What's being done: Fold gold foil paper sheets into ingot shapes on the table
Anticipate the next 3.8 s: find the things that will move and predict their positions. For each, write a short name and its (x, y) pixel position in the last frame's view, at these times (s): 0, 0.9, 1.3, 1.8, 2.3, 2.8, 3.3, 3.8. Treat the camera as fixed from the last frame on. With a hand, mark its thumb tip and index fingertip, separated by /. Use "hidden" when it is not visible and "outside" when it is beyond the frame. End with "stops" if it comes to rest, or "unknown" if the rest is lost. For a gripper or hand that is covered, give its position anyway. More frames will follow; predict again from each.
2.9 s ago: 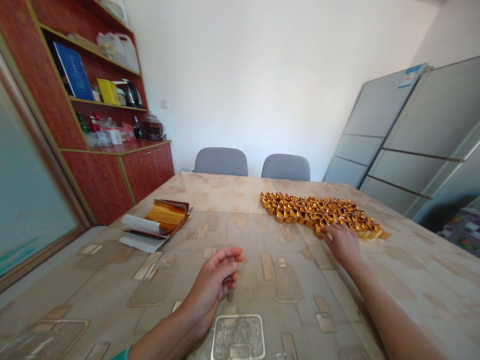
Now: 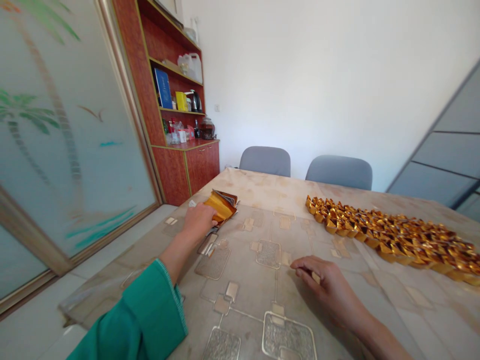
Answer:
gold foil paper sheet: (216, 208) (254, 209) (298, 273) (300, 270) (285, 253) (295, 286) (295, 272) (293, 269)
left hand: (218, 219)/(216, 223) (244, 217)/(250, 221) (290, 289)/(284, 291) (289, 296)/(284, 295) (270, 249)/(267, 236) (269, 291)/(272, 300) (273, 277)/(273, 267) (270, 277)/(275, 255)
right hand: (299, 269)/(290, 275) (308, 251)/(296, 248) (312, 247)/(300, 246) (314, 265)/(308, 252) (311, 269)/(300, 272) (326, 323)/(312, 327) (314, 271)/(313, 289) (312, 269)/(316, 289)

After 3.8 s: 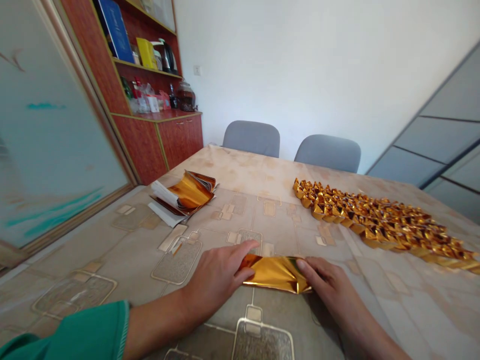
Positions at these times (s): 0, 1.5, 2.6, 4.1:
left hand: (248, 272)/(257, 248) (261, 287)/(280, 287) (258, 293)/(276, 292) (240, 307)/(246, 297)
right hand: (296, 263)/(299, 284) (301, 269)/(301, 258) (290, 314)/(279, 299) (309, 329)/(300, 301)

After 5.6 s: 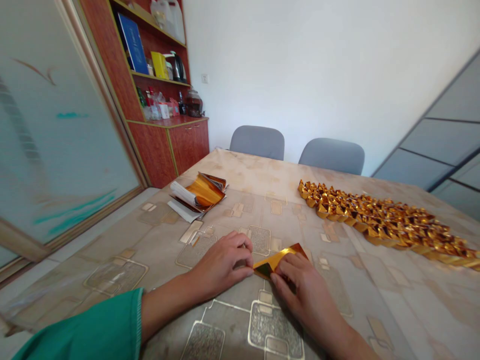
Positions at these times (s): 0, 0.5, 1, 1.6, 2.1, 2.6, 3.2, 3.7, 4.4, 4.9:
gold foil paper sheet: (276, 262) (277, 262) (275, 263) (276, 260) (276, 262) (276, 264) (271, 262) (282, 269) (270, 274) (272, 273)
left hand: (253, 270)/(251, 272) (251, 267)/(248, 269) (249, 268)/(245, 268) (268, 291)/(270, 289) (266, 297)/(275, 286) (262, 296)/(268, 276) (262, 294)/(264, 260) (270, 272)/(267, 253) (264, 261)/(277, 255) (269, 318)/(260, 298)
right hand: (274, 274)/(278, 288) (276, 270)/(278, 281) (276, 270)/(278, 277) (277, 272)/(275, 272) (279, 277)/(275, 274) (276, 278)/(268, 269) (273, 280)/(265, 263) (288, 258)/(278, 263) (273, 283)/(265, 282) (271, 280)/(267, 288)

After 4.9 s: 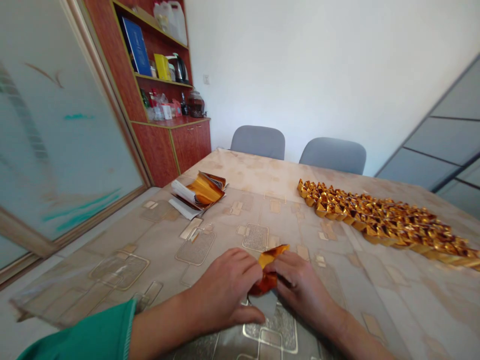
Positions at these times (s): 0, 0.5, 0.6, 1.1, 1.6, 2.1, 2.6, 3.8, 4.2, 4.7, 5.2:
gold foil paper sheet: (268, 269) (269, 265) (271, 263) (266, 281) (254, 285) (258, 283) (256, 285) (258, 285) (260, 285) (271, 282) (267, 280)
left hand: (263, 312)/(255, 292) (267, 304)/(257, 288) (270, 298)/(265, 282) (251, 277)/(254, 283) (242, 314)/(243, 299) (244, 289)/(240, 293) (241, 290)/(237, 293) (246, 308)/(252, 304) (244, 313)/(261, 303) (247, 292)/(252, 299) (252, 286)/(261, 278)
right hand: (266, 276)/(263, 284) (286, 268)/(270, 254) (290, 267)/(270, 255) (273, 295)/(265, 274) (265, 301)/(263, 305) (265, 288)/(267, 298) (262, 286)/(265, 292) (262, 291)/(264, 292) (265, 295)/(263, 288) (282, 272)/(274, 261) (285, 273)/(280, 273)

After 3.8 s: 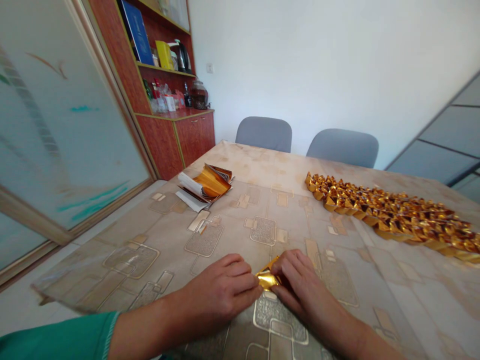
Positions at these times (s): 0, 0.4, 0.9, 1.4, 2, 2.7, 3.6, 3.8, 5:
gold foil paper sheet: (268, 277) (270, 277) (281, 275) (277, 272) (282, 268) (270, 273) (273, 268) (274, 267) (267, 267)
left hand: (256, 298)/(262, 295) (254, 303)/(271, 294) (257, 283)/(262, 290) (262, 278)/(270, 270) (275, 266)/(272, 272) (261, 298)/(269, 286) (250, 308)/(270, 274) unknown
right hand: (271, 283)/(274, 283) (275, 286)/(273, 280) (292, 265)/(284, 254) (294, 265)/(289, 265) (293, 270)/(291, 278) (293, 286)/(273, 274) (286, 283)/(270, 268) (285, 278)/(275, 268) (270, 259)/(274, 262)

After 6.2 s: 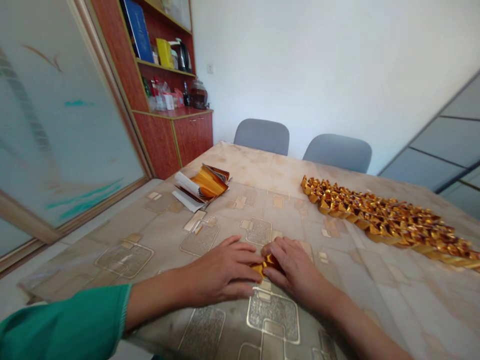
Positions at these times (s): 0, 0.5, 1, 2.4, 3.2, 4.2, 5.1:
gold foil paper sheet: (264, 267) (263, 264) (268, 265) (267, 269) (265, 268) (270, 277) (284, 257)
left hand: (257, 295)/(265, 286) (260, 270)/(256, 264) (266, 276)/(266, 270) (249, 317)/(270, 289) (246, 282)/(248, 277) (265, 282)/(261, 273) (286, 254)/(278, 254)
right hand: (264, 268)/(265, 264) (272, 259)/(268, 262) (273, 257)/(270, 257) (275, 269)/(278, 256) (263, 271)/(275, 256) (268, 271)/(275, 276) (302, 233)/(302, 250)

